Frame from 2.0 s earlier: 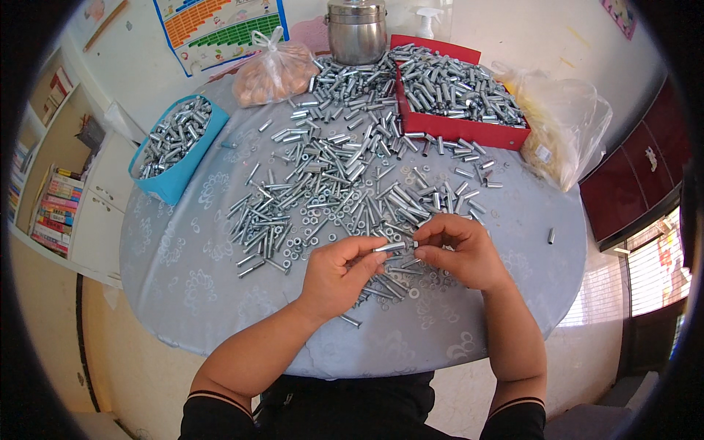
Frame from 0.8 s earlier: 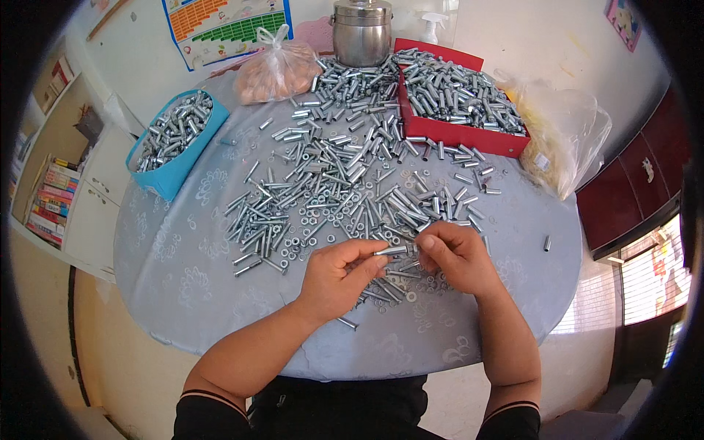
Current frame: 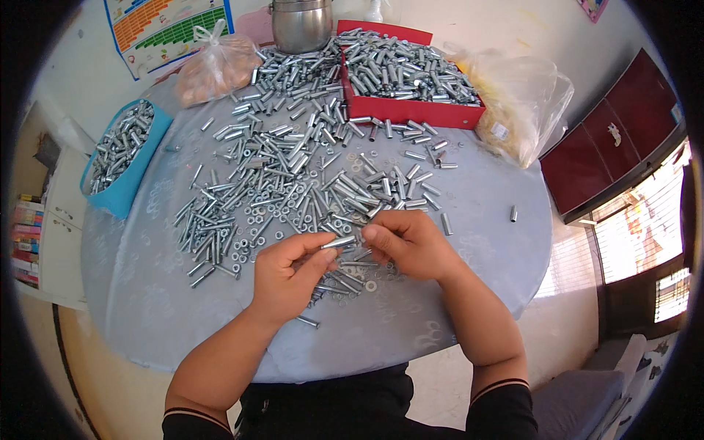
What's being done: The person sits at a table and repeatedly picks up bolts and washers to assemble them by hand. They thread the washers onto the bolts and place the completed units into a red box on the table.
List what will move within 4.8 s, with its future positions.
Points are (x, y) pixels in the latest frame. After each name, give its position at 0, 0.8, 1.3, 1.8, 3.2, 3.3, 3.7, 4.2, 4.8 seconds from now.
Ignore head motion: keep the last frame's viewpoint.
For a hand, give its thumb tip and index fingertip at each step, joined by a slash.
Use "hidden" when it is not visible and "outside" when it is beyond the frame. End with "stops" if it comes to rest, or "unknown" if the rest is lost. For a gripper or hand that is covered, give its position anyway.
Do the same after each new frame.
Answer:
silver sleeve anchor bolt with nut: (340, 242) (346, 244) (349, 244) (365, 256) hidden hidden hidden hidden hidden
left hand: (327, 254)/(332, 237) (332, 257)/(337, 239) (335, 258)/(340, 241) (323, 248)/(321, 224) (321, 256)/(318, 248) (321, 254)/(318, 247) (315, 260)/(316, 249) (317, 256)/(321, 242) (319, 250)/(318, 242)
right hand: (362, 245)/(362, 234) (370, 242)/(370, 234) (369, 252)/(366, 234) (382, 256)/(378, 248) (407, 201)/(410, 190) (406, 206)/(411, 192) (412, 232)/(418, 220) (440, 274)/(434, 246) (405, 248)/(399, 236)

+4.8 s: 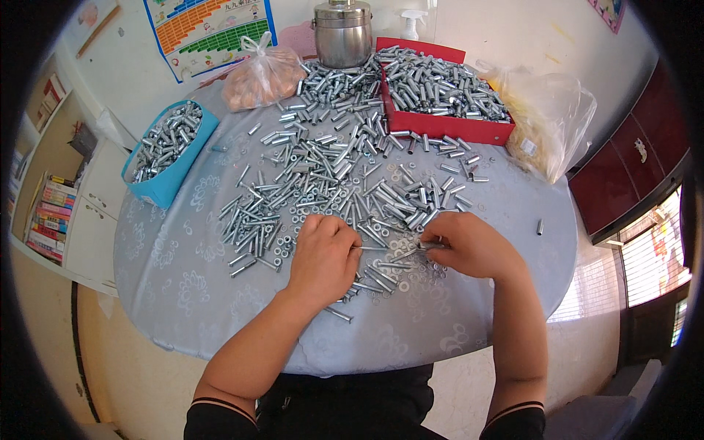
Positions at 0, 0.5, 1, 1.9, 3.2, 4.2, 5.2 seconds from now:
silver bolt: (371, 249) (366, 224) (363, 224) (362, 228) (369, 236) (374, 241) (372, 234)
silver metal sleeve: (431, 245) (399, 217) (405, 209) (406, 203) (377, 232) (378, 239) (376, 233)
left hand: (356, 251)/(356, 243) (351, 234)/(348, 228) (350, 235)/(347, 230) (351, 236)/(349, 230) (366, 249)/(367, 227) (366, 252)/(367, 235) (361, 247)/(361, 233)
right hand: (436, 253)/(431, 242) (405, 226)/(399, 209) (412, 223)/(401, 202) (418, 202)/(416, 192) (397, 232)/(391, 224) (431, 249)/(431, 240) (403, 235)/(398, 231)

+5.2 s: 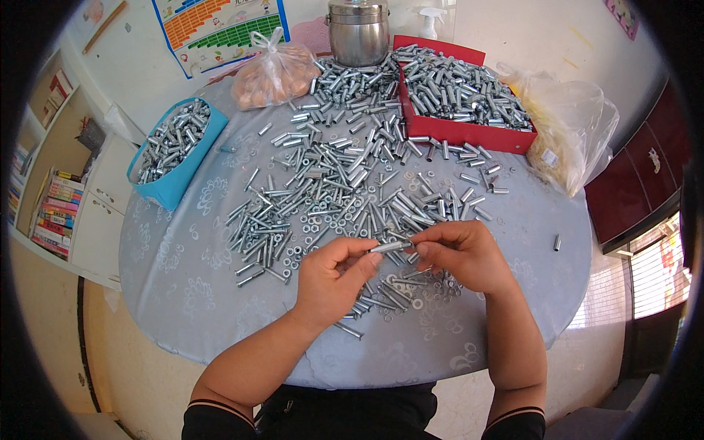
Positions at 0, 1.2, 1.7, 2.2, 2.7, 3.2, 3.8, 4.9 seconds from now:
right hand: (420, 250)/(414, 245) (414, 256)/(410, 246) (416, 253)/(415, 245) (429, 292)/(423, 287) (425, 284)/(419, 278) (422, 252)/(420, 247) (420, 249)/(420, 243) (417, 245)/(409, 240)

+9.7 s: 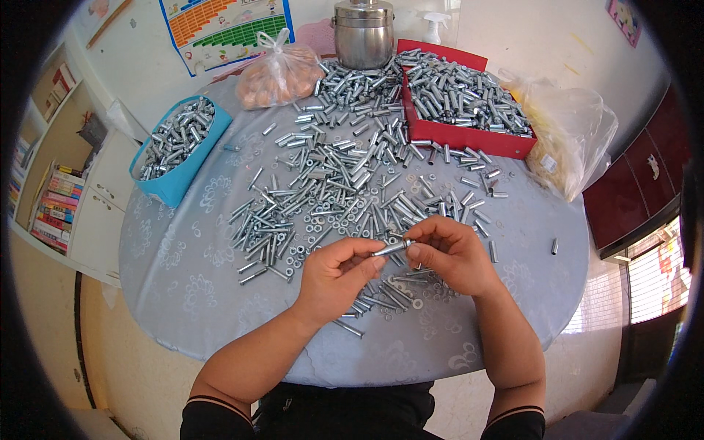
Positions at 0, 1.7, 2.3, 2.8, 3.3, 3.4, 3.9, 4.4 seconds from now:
silver metal sleeve: hidden hidden (417, 252) (417, 227) (394, 241) (388, 246) stops
left hand: (379, 263)/(383, 245) (381, 266)/(385, 249) (378, 255)/(375, 245) (368, 252)/(373, 240) (371, 258)/(377, 235) (372, 262)/(377, 235) (373, 256)/(374, 240) (372, 256)/(376, 239)
right hand: (410, 250)/(406, 236) (466, 195)/(457, 201) (428, 258)/(420, 244) (424, 230)/(428, 213) (409, 248)/(408, 232) (406, 254)/(406, 239) (423, 246)/(422, 236) (419, 262)/(410, 257)

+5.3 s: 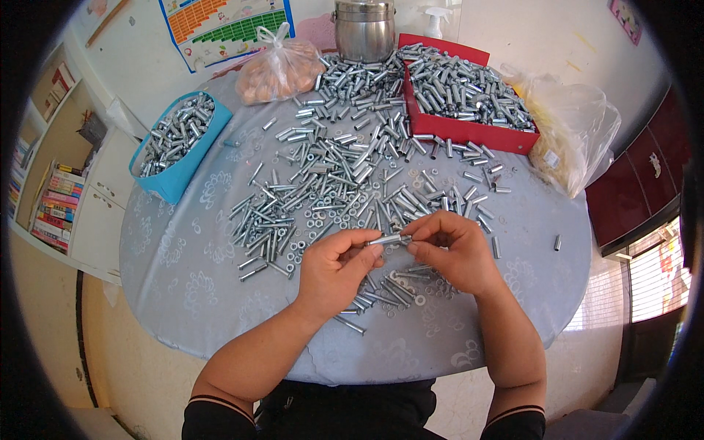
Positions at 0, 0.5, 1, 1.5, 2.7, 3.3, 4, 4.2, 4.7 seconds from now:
small silver washer: (405, 238) hidden hidden hidden (400, 231) stops
left hand: (376, 251)/(378, 236) (378, 252)/(382, 238) (379, 253)/(382, 237) (379, 252)/(382, 237) (370, 246)/(376, 228) (362, 244)/(369, 226) (363, 243)/(368, 225) (365, 243)/(370, 225) (369, 246)/(373, 228)
right hand: (413, 249)/(416, 239) (427, 253)/(425, 241) (432, 260)/(428, 253) (421, 238)/(424, 233) (418, 242)/(414, 231) (439, 230)/(437, 227) (417, 242)/(404, 236) (415, 241)/(404, 232) (415, 239)/(413, 224)

